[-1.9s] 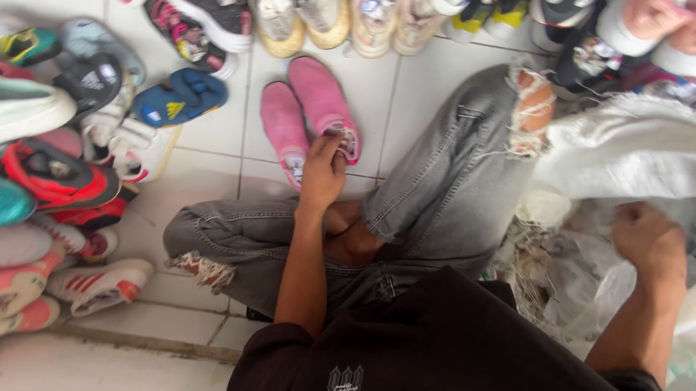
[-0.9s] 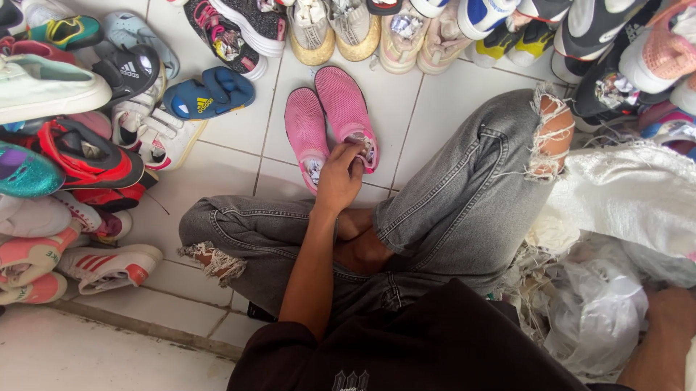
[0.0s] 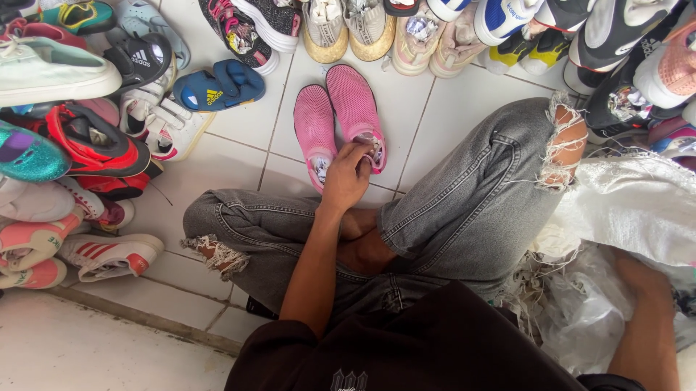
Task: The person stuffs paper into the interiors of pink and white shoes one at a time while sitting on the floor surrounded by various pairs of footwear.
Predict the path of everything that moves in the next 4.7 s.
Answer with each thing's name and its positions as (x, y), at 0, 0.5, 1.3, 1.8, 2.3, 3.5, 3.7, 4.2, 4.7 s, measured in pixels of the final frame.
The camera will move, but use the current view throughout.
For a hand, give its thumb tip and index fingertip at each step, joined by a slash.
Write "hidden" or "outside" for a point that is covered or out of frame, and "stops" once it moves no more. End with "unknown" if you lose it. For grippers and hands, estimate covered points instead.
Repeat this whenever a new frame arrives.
crumpled printed paper wad: hidden hidden hidden hidden hidden (379, 154) (374, 156) (333, 141) (361, 147)
left hand: (365, 162)/(373, 148) (366, 161)/(374, 148) (365, 160)/(373, 146) (368, 160)/(375, 149) (366, 160)/(373, 148) (383, 170)/(372, 142) (383, 171)/(373, 141) (336, 150)/(319, 130) (361, 154)/(353, 144)

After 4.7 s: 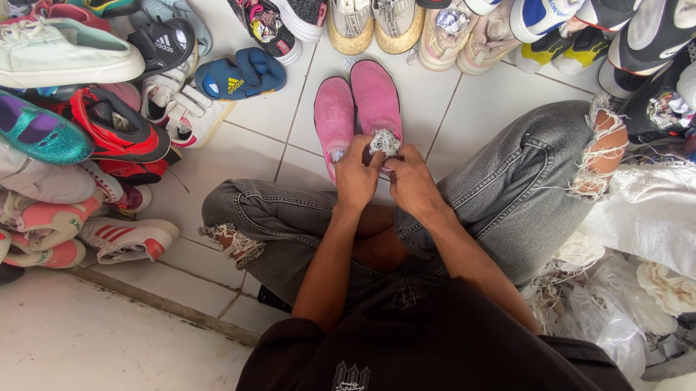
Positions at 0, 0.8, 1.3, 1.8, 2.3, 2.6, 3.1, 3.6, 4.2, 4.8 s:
left hand: (383, 151)/(375, 140) (382, 151)/(381, 152) (382, 163)/(378, 163) (371, 152)/(371, 157) (379, 160)/(376, 152) (380, 159)/(380, 147) (380, 175)/(371, 165) (382, 180)/(378, 170) (373, 177)/(372, 166) (339, 166)/(333, 150)
right hand: (391, 175)/(385, 171) (393, 175)/(385, 174) (398, 163)/(398, 150) (392, 168)/(394, 167) (394, 159)/(395, 151) (395, 160)/(396, 155) (440, 239)/(431, 235) (685, 281)/(683, 290) (655, 271)/outside (638, 275)/(642, 267)

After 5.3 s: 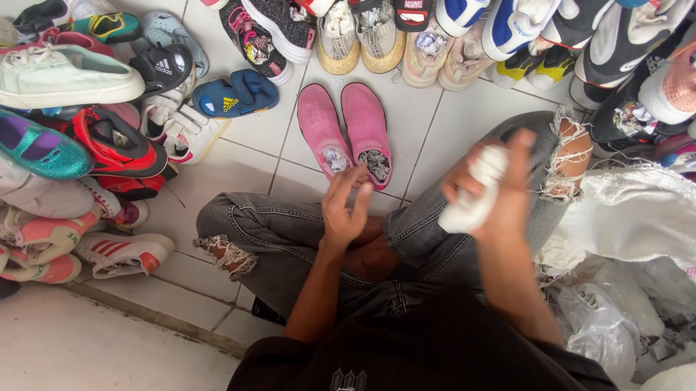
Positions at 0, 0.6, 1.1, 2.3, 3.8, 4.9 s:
pink mesh slip-on shoe: (367, 134) (367, 134) (367, 134) (364, 129) (366, 129) (358, 118)
pink mesh slip-on shoe: (324, 131) (324, 131) (324, 131) (324, 131) (314, 138) (310, 140)
white paper wad: (475, 191) (395, 174) (388, 179) (327, 160) (593, 281) (369, 195)
left hand: (368, 185)/(364, 163) (395, 198)/(378, 165) (388, 198)/(373, 165) (337, 170)/(310, 151) (375, 194)/(364, 164) (348, 192)/(340, 168)
right hand: (533, 135)/(477, 158) (405, 136)/(390, 147) (389, 152)/(376, 144) (377, 159)/(375, 151) (573, 287)/(589, 260) (358, 209)/(368, 186)

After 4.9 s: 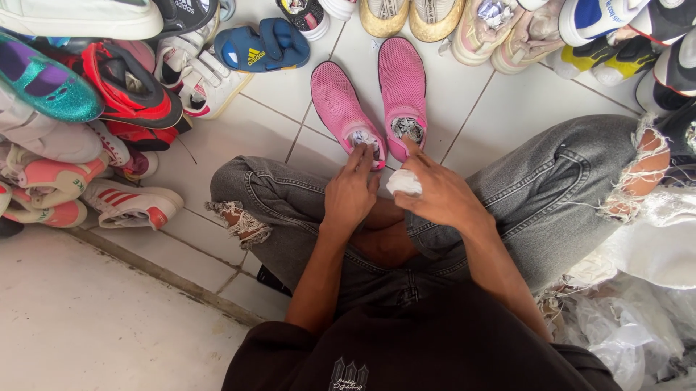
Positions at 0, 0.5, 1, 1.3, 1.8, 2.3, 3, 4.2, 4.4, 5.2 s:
pink mesh slip-on shoe: (402, 96) (403, 97) (403, 95) (404, 94) (386, 108) outside outside outside stops
pink mesh slip-on shoe: (345, 113) (348, 112) (344, 115) (341, 124) (336, 113) outside outside outside stops
crumpled printed paper wad: (408, 129) (408, 129) (408, 129) (408, 129) (363, 128) outside hidden hidden hidden outside
white paper wad: (403, 184) (412, 188) (409, 180) (410, 174) (443, 158) (433, 157) (423, 163) (391, 174) (387, 171) (374, 171)
left hand: (378, 175)/(373, 148) (401, 179)/(404, 147) (400, 175)/(396, 154) (404, 178)/(396, 168) (387, 165)/(371, 161) (329, 4)/outside outside (179, 134)/(183, 125) (182, 139)/(185, 132) (137, 38)/(87, 12)
right hand: (389, 198)/(402, 173) (398, 197)/(414, 173) (395, 190)/(410, 166) (396, 179)/(409, 159) (435, 147)/(438, 140) (431, 150)/(434, 143) (419, 156)/(424, 147) (373, 175)/(393, 161) (369, 175)/(392, 158) (357, 179)/(382, 152)

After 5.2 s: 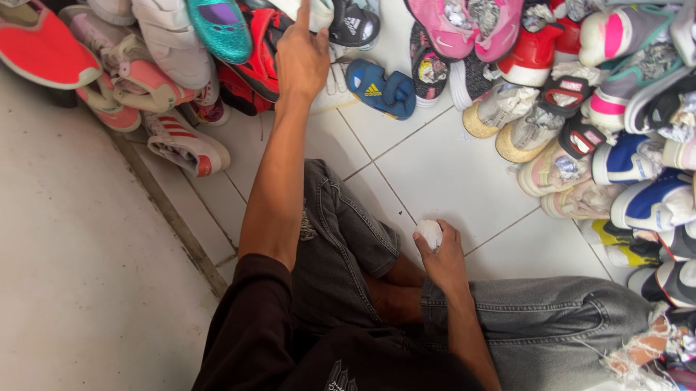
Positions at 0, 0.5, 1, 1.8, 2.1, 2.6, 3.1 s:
white paper wad: (430, 234) (427, 237) (438, 234) (438, 234) (436, 234) (436, 238) (474, 240)
white velcro sneaker: (174, 38) (177, 35) (312, 74) (413, 191) stops
white velcro sneaker: (112, 10) (112, 10) (112, 10) (112, 10) (116, 7) outside (417, 153)
left hand: (322, 30)/outside (175, 12)/(116, 2) (279, 65)/(294, 43) (274, 92)/(281, 81) (135, 15)/outside (103, 4)/(101, 17) (412, 206)/(407, 204)
right hand: (417, 233)/(439, 221) (414, 236)/(432, 225) (435, 234)/(449, 215) (418, 228)/(441, 221) (423, 229)/(439, 221) (432, 235)/(430, 225) (472, 234)/(471, 227)

